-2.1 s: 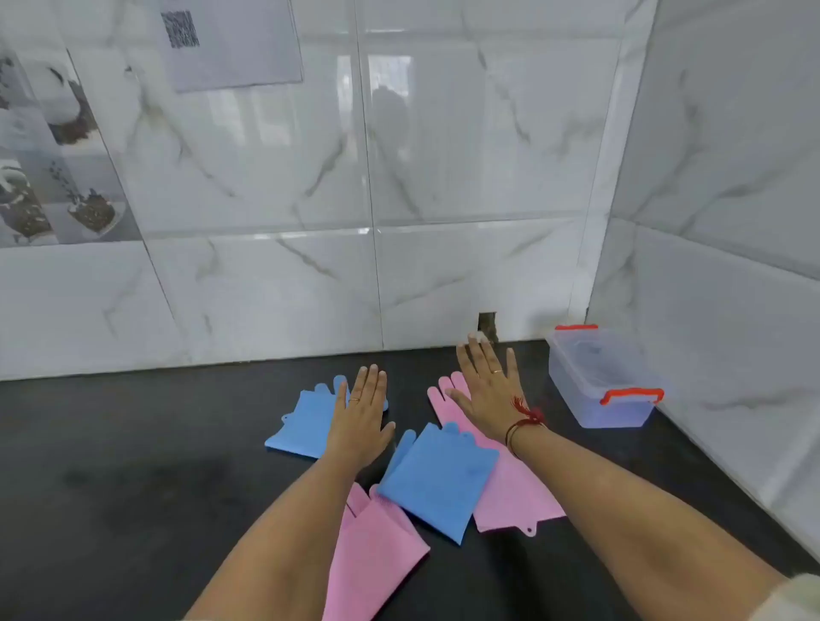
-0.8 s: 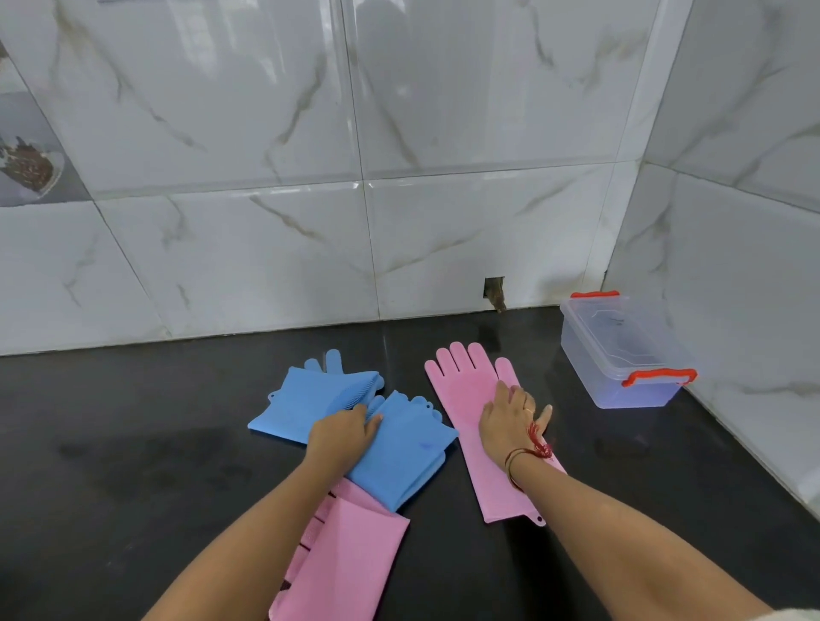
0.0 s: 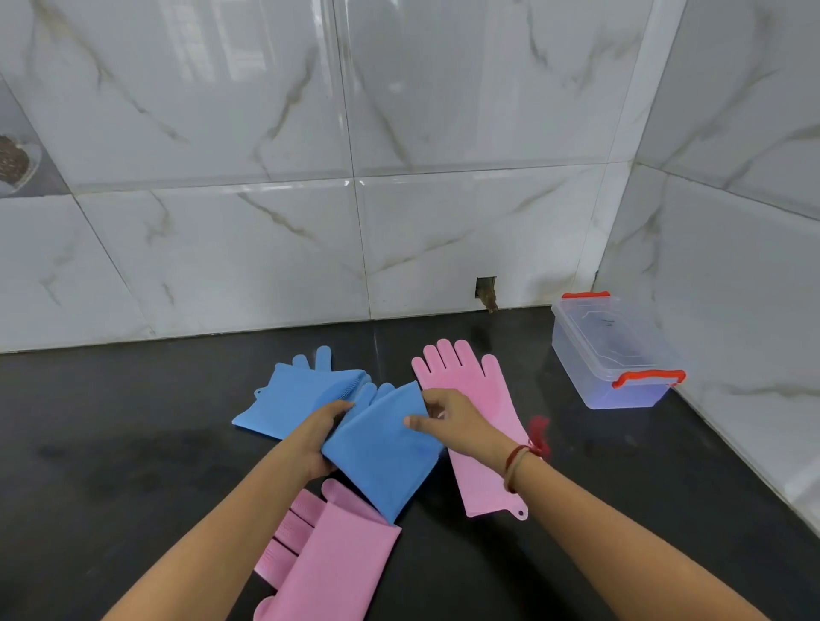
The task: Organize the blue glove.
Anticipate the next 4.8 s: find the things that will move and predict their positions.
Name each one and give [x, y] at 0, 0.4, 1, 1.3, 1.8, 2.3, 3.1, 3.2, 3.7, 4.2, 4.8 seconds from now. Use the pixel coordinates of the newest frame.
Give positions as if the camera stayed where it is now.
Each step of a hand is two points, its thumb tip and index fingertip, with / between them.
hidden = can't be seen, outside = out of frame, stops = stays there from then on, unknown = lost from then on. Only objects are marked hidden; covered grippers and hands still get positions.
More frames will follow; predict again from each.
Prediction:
blue silicone glove: [383, 448] [382, 480] [453, 473] [469, 447] [464, 455] [469, 411] [476, 413] stops
left hand: [361, 407]/[364, 416] [363, 369]/[383, 373] [475, 364]/[490, 372] [473, 379]/[438, 336] [439, 396]/[440, 393] [445, 369]/[439, 352] [435, 378]/[433, 367] [436, 383]/[435, 377] [440, 385]/[433, 381] [435, 390]/[431, 378] [424, 389]/[427, 383]
right hand: [404, 418]/[406, 415] [397, 410]/[393, 430] [474, 331]/[430, 345] [526, 339]/[459, 333] [528, 353]/[465, 368] [474, 370]/[473, 345] [483, 362]/[481, 350] [488, 371]/[488, 363] [481, 372]/[487, 355] [497, 369]/[493, 359] [497, 367]/[499, 371]

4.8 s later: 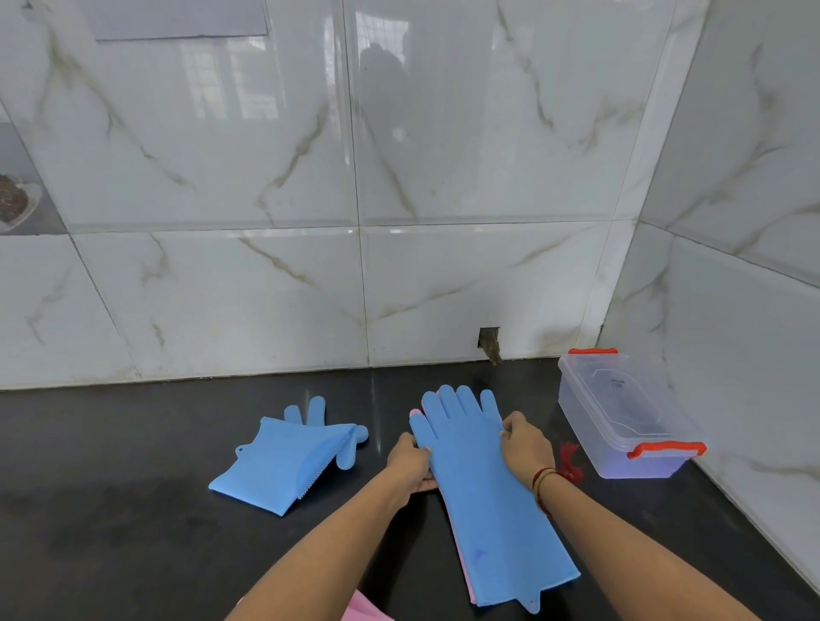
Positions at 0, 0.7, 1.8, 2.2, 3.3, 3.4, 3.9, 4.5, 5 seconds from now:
blue silicone glove: [486, 495] [471, 498] [380, 596] stops
blue silicone glove: [287, 460] [287, 460] [321, 412] [378, 423] [460, 499] [460, 489] [476, 482] [471, 468] [469, 473]
left hand: [425, 449]/[428, 442] [411, 430]/[420, 434] [307, 347]/[318, 365] [355, 367]/[348, 385] [441, 395]/[459, 396] [446, 419]/[459, 411] [447, 425]/[462, 422] [431, 448]/[436, 448] [431, 452]/[436, 442]
right hand: [503, 427]/[505, 431] [482, 417]/[481, 418] [364, 408]/[373, 401] [413, 401]/[412, 408] [456, 348]/[449, 345] [472, 367]/[480, 354] [463, 431]/[456, 424] [493, 465]/[488, 446] [490, 458]/[487, 462]

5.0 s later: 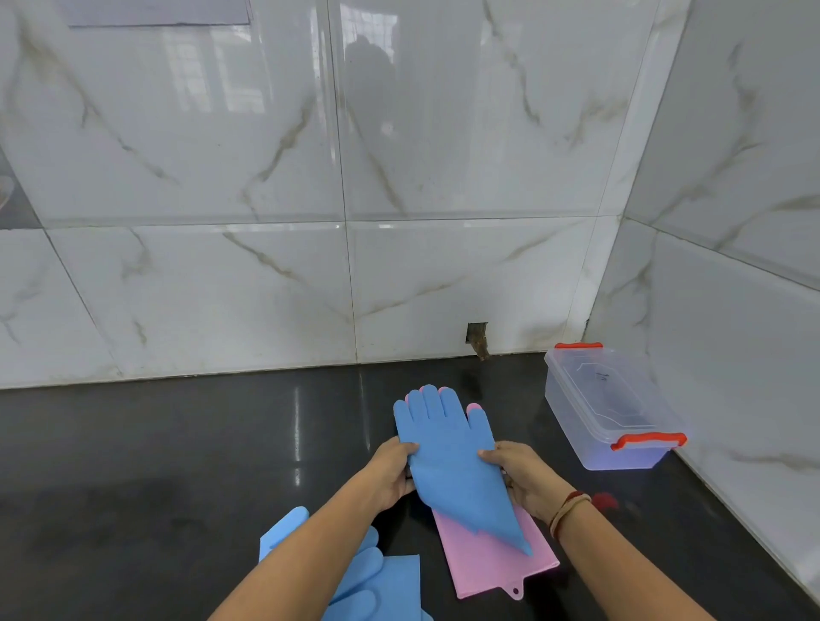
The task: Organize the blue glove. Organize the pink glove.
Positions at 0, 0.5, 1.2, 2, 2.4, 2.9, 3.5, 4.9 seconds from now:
blue silicone glove: [372, 586] [372, 586] [372, 586] [347, 617] [353, 565] outside stops
blue silicone glove: [456, 467] [461, 466] [415, 459] [298, 477] stops
pink silicone glove: outside outside outside outside outside outside [281, 579] [347, 567]
left hand: [419, 447]/[425, 437] [428, 454]/[424, 437] [377, 437]/[384, 419] [249, 575]/[226, 584] outside [221, 431]/[226, 449] [346, 420]/[338, 407] [356, 485]/[363, 484]
right hand: [478, 452]/[474, 456] [489, 454]/[478, 458] [440, 425]/[423, 415] [322, 552]/[331, 547] [350, 456]/[341, 451] outside/[208, 492] [359, 466]/[323, 440] [458, 416]/[424, 403]

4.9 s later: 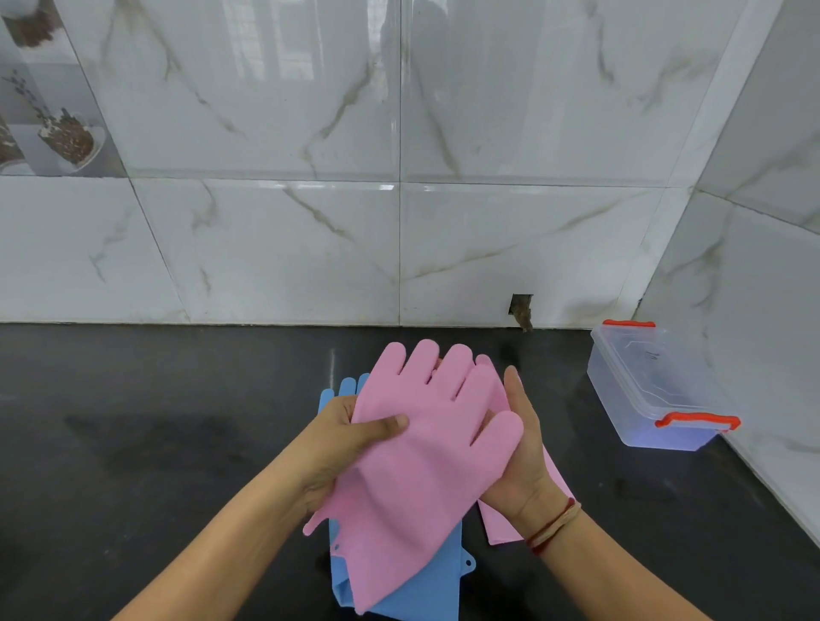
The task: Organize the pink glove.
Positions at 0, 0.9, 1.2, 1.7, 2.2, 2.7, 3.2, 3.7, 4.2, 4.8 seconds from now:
pink silicone glove: [416, 464] [486, 419] [488, 425] [492, 422] [512, 442] [510, 450] [509, 447] [507, 444] stops
left hand: [404, 424]/[409, 425] [468, 386]/[477, 378] [467, 397]/[464, 410] [478, 433]/[470, 408] [479, 426]/[459, 402] [465, 417]/[455, 394] [473, 416]/[458, 395] [476, 416]/[457, 395] [470, 426]/[456, 392] [474, 426]/[448, 398]
right hand: [504, 371]/[469, 360] [500, 378]/[493, 369] [517, 401]/[513, 390] [509, 385]/[511, 391] [522, 414]/[512, 404] [515, 414]/[524, 422] [490, 371]/[503, 363] [498, 366]/[497, 369] [482, 384]/[479, 358] [459, 407]/[466, 373]

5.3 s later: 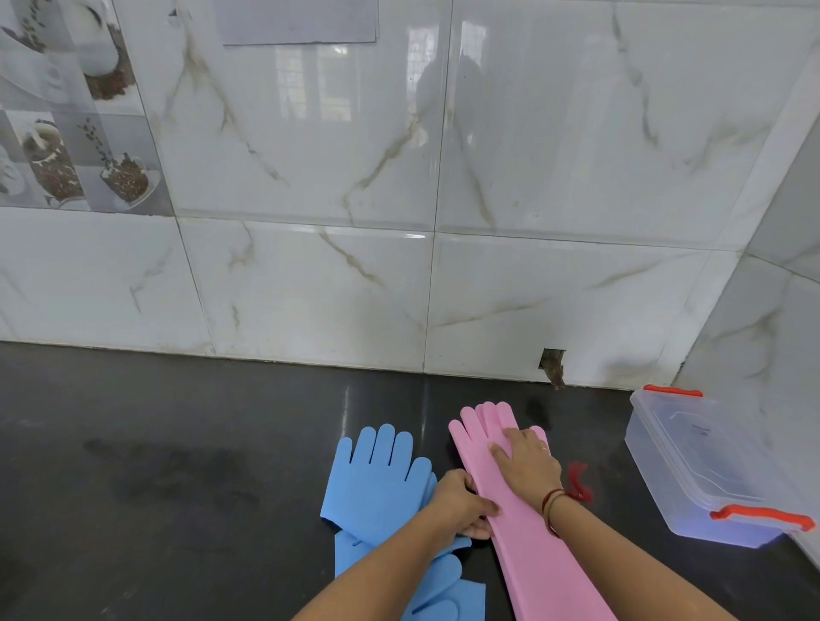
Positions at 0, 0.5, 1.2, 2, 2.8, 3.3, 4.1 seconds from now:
pink silicone glove: [525, 522] [525, 522] [525, 522] [525, 522] [525, 522] [525, 522] [529, 547]
pink silicone glove: [530, 516] [522, 510] [531, 511] [535, 509] [523, 511] [536, 517] [529, 537]
left hand: [499, 507]/[485, 491] [505, 511]/[491, 497] [486, 478]/[486, 497] [492, 503]/[474, 475] [492, 488]/[473, 473] [490, 486]/[463, 462] [482, 535]/[488, 506]
right hand: [492, 441]/[504, 431] [496, 416]/[495, 429] [530, 439]/[534, 440] [541, 432]/[541, 429] [482, 420]/[479, 422] [539, 458]/[557, 441] [587, 571]/[557, 553]

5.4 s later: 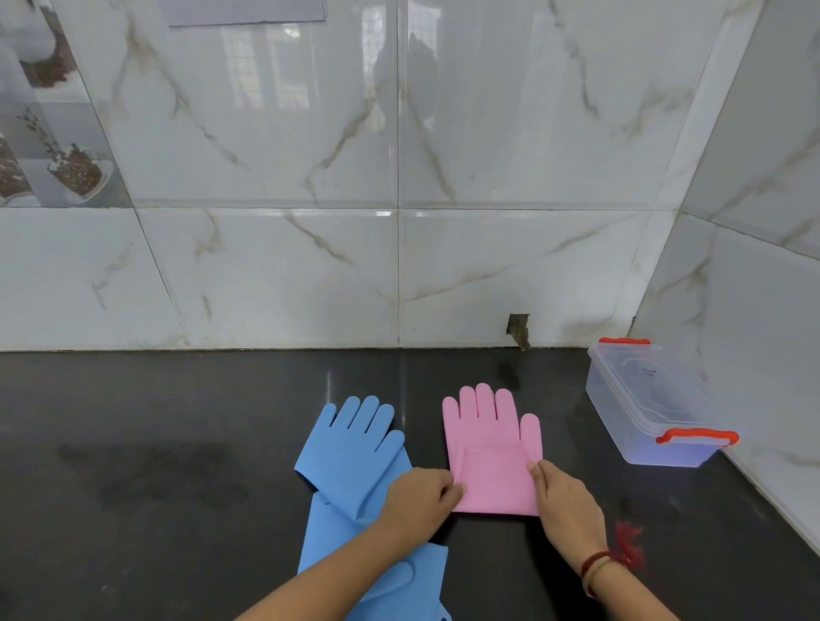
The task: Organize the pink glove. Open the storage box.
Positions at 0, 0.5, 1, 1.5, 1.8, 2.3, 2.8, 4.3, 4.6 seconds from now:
pink silicone glove: [493, 461] [491, 465] [491, 464] [487, 457] [489, 439] [489, 422] [489, 434] [485, 430] [485, 430]
pink silicone glove: [493, 457] [491, 461] [491, 460] [487, 452] [489, 435] [489, 419] [489, 432] stops
clear storage box with red latches: [657, 402] [657, 402] [657, 402] [657, 402] [657, 402] [657, 402] [657, 402] [669, 444] [691, 472]
left hand: [460, 479]/[436, 501] [463, 470]/[438, 492] [460, 466]/[476, 431] [467, 511]/[472, 447] [468, 444]/[446, 469] [466, 433]/[451, 434] [467, 428]/[435, 415] [605, 462]/[609, 408] [689, 528]/[697, 457]
right hand: [535, 459]/[534, 486] [534, 462]/[536, 497] [534, 476]/[500, 450] [502, 510]/[495, 450] [513, 503]/[506, 456] [516, 424]/[521, 420] [521, 438]/[551, 427] [729, 529]/[725, 509] [726, 542]/[767, 547]

